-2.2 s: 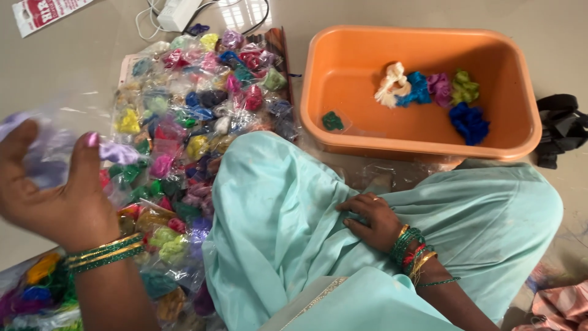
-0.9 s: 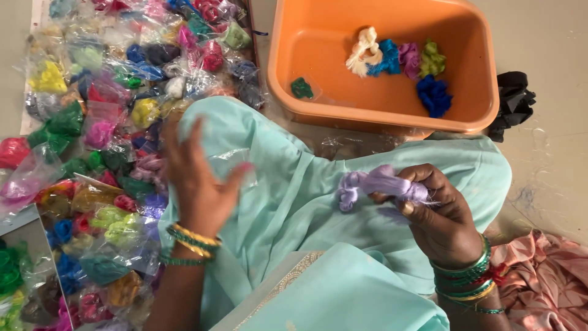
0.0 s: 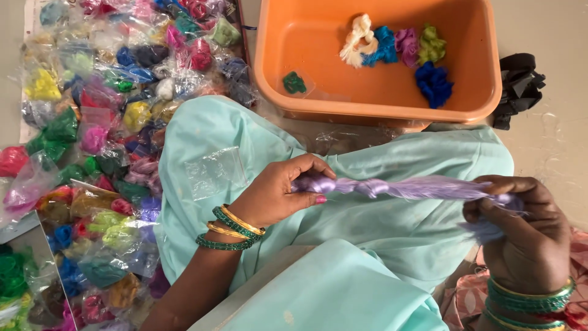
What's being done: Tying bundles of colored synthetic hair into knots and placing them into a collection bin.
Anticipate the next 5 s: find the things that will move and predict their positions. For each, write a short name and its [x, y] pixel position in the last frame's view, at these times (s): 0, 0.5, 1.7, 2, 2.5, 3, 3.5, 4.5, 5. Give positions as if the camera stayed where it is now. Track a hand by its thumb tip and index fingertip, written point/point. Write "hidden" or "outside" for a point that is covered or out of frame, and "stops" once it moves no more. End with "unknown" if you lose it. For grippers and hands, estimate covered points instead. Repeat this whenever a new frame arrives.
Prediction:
lavender synthetic hair bundle: [409, 188] [396, 189] [358, 189] [380, 191] [368, 194] [371, 199] [362, 198] [358, 201] [360, 211]
left hand: [326, 201]/[333, 179] [326, 197]/[330, 176] [362, 207]/[351, 191] [359, 214]/[354, 178] [353, 205]/[355, 186] [360, 209]/[357, 184] [347, 199]/[358, 181] [347, 201]/[345, 188] [349, 203]/[347, 197]
right hand: [490, 206]/[494, 203] [453, 207]/[458, 188] [372, 209]/[369, 188] [418, 207]/[424, 185] [360, 223]/[363, 184] [369, 203]/[369, 175] [379, 201]/[371, 183] [368, 205]/[365, 193] [376, 206]/[369, 194]

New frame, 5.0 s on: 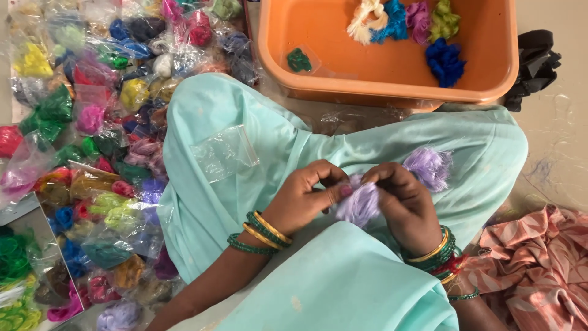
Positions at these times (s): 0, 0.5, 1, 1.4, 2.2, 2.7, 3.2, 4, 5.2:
lavender synthetic hair bundle: [360, 200] [357, 170] [358, 193] [353, 189] [362, 183] [366, 195] [352, 187] [358, 188] [400, 170]
left hand: [349, 192]/[346, 185] [321, 166]/[324, 162] [359, 223]/[365, 176] [348, 197]/[353, 187] [354, 197]/[348, 178] [350, 204]/[354, 191] [341, 185]/[347, 184] [341, 184]/[346, 183] [318, 166]/[332, 159]
right hand: [376, 194]/[369, 182] [372, 168]/[357, 167] [381, 213]/[376, 194] [377, 197]/[357, 175] [376, 199]/[374, 183] [379, 215]/[376, 204] [365, 199]/[359, 183] [381, 190]/[375, 177] [457, 158]/[436, 155]

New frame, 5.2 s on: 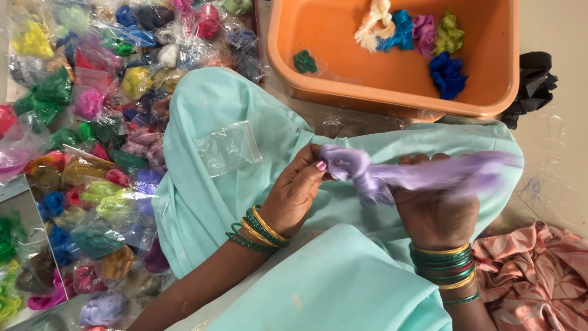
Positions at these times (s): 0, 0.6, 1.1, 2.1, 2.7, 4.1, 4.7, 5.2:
lavender synthetic hair bundle: [404, 175] [443, 161] [390, 171] [395, 161] [396, 162] [374, 170] [370, 174] [370, 215]
left hand: [322, 165]/[337, 160] [337, 194]/[339, 166] [349, 189]/[351, 180] [350, 199]/[353, 177] [349, 193]/[338, 185] [345, 182]/[348, 183] [340, 179]/[342, 179] [335, 178]/[333, 175]
right hand: [460, 166]/[441, 162] [547, 155]/[524, 159] [411, 186]/[402, 165] [365, 202]/[364, 189] [360, 200]/[360, 186] [382, 207]/[367, 182] [400, 199]/[383, 190] [406, 263]/[394, 229]

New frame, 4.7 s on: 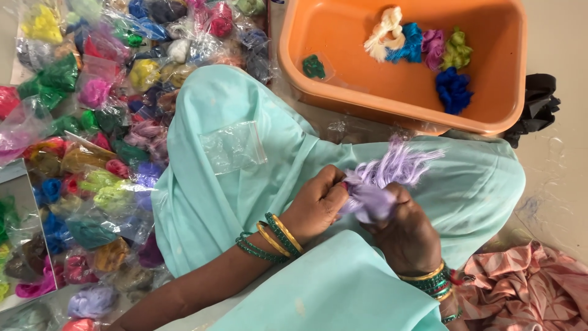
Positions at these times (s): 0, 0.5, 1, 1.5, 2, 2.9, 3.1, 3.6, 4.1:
lavender synthetic hair bundle: [377, 184] [372, 225] [378, 200] [416, 192] [415, 207] [420, 164] [442, 185] [377, 181] [436, 211]
left hand: [345, 186]/[347, 187] [342, 185]/[339, 182] [325, 168]/[326, 167] [297, 146]/[300, 148] [322, 179]/[332, 118] [304, 147]/[307, 137] [302, 168]/[301, 151] [325, 187]/[321, 169] [301, 181]/[296, 164]
right hand: [405, 210]/[388, 200] [404, 275]/[394, 240] outside/[443, 308] [557, 234]/[522, 210] unknown

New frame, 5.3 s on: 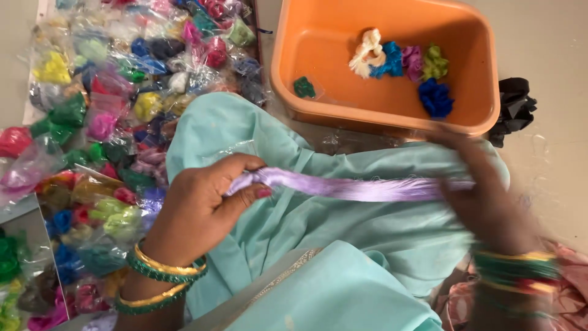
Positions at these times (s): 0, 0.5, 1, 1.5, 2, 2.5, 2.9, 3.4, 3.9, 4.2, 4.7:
lavender synthetic hair bundle: [363, 189] [362, 165] [345, 186] [380, 173] [396, 192] [360, 184] [359, 189] [376, 174] [356, 190] [346, 161] [357, 181]
left hand: [262, 190]/[262, 169] [200, 162]/[193, 143] [279, 186]/[286, 161] [224, 162]/[220, 144] [282, 194]/[277, 172] [227, 177]/[220, 159] [258, 185]/[254, 163] [242, 174]/[236, 154] [269, 180]/[264, 158] [230, 174]/[226, 153] [229, 173]/[224, 151]
right hand: [441, 182]/[432, 137] [545, 198]/[526, 176] [365, 183]/[350, 115] [556, 199]/[538, 176] [309, 198]/[316, 137] [524, 211]/[534, 186] [366, 188]/[375, 127] [521, 184]/[524, 164] [418, 173]/[431, 125] [371, 158]/[349, 138] [530, 230]/[538, 211]

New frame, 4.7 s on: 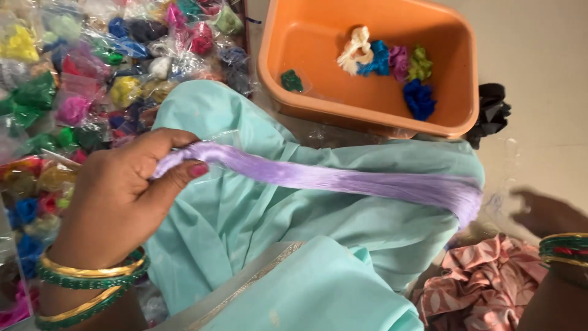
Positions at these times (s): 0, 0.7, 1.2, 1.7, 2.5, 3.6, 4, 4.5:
lavender synthetic hair bundle: [335, 179] [335, 157] [348, 206] [308, 157] [335, 180] [360, 196] [334, 160] [363, 197]
left hand: [200, 171]/[195, 148] [183, 169]/[176, 146] [225, 185]/[225, 161] [190, 177]/[188, 150] [254, 184]/[250, 156] [274, 193]/[273, 166] [204, 177]/[203, 151] [238, 189]/[239, 160]
right hand: [502, 224]/[510, 206] [493, 163]/[485, 147] [468, 172]/[460, 146] [389, 160]/[383, 139] [312, 197]/[328, 111] [340, 193]/[343, 131] [493, 164]/[486, 140] [504, 185]/[489, 163]

